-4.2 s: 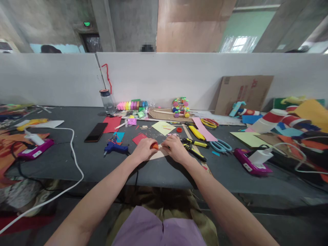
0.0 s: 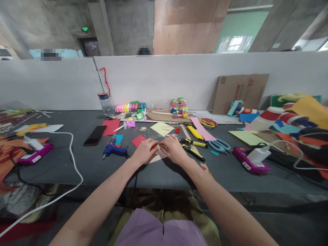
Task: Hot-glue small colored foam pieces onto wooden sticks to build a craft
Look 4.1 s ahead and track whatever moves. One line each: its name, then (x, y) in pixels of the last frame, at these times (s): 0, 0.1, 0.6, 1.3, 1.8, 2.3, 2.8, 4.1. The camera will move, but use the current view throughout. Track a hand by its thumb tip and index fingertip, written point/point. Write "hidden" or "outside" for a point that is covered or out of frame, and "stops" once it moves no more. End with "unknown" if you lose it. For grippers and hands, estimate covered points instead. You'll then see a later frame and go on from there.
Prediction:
right hand: (160, 146)/(160, 147) (160, 147)/(160, 147) (160, 146)/(159, 145) (171, 141)/(169, 137) (167, 149)/(163, 141) (167, 150)/(163, 142) stops

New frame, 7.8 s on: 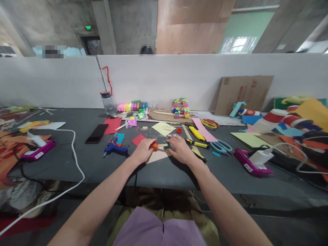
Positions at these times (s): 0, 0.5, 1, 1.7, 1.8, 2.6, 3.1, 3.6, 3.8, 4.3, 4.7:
right hand: (167, 148)/(165, 142) (167, 147)/(165, 142) (168, 147)/(166, 141) (174, 144)/(168, 140) (173, 145)/(167, 141) (170, 145)/(165, 140) (168, 143)/(164, 141) (167, 143)/(163, 143) stops

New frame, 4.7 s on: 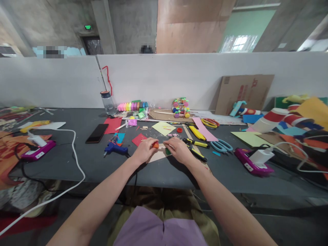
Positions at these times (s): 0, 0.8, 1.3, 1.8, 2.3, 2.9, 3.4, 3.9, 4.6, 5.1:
right hand: (166, 144)/(162, 144) (170, 144)/(166, 144) (168, 143)/(167, 148) (167, 143)/(164, 140) (163, 145)/(160, 146) (162, 145)/(160, 146) (163, 144)/(161, 145) (171, 140)/(173, 147) (171, 143)/(171, 148) (171, 142)/(170, 147)

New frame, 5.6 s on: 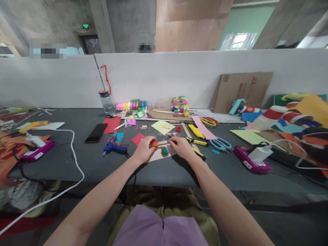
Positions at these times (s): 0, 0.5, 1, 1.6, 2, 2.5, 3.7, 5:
left hand: (154, 146)/(157, 141) (156, 147)/(158, 142) (156, 148)/(158, 142) (155, 142)/(155, 135) (156, 143)/(155, 136) (155, 143)/(156, 136) (157, 144)/(158, 138) (158, 145)/(159, 139)

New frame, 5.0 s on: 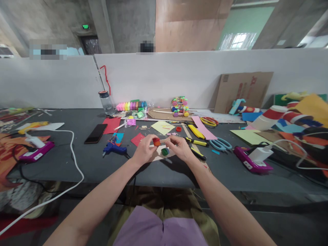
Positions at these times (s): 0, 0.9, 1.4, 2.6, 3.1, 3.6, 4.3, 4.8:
right hand: (165, 141)/(165, 145) (164, 142)/(166, 147) (163, 142)/(165, 146) (162, 145)/(164, 147) (162, 146)/(164, 148) (162, 145)/(161, 145) (161, 146)/(161, 140) (159, 146)/(162, 141)

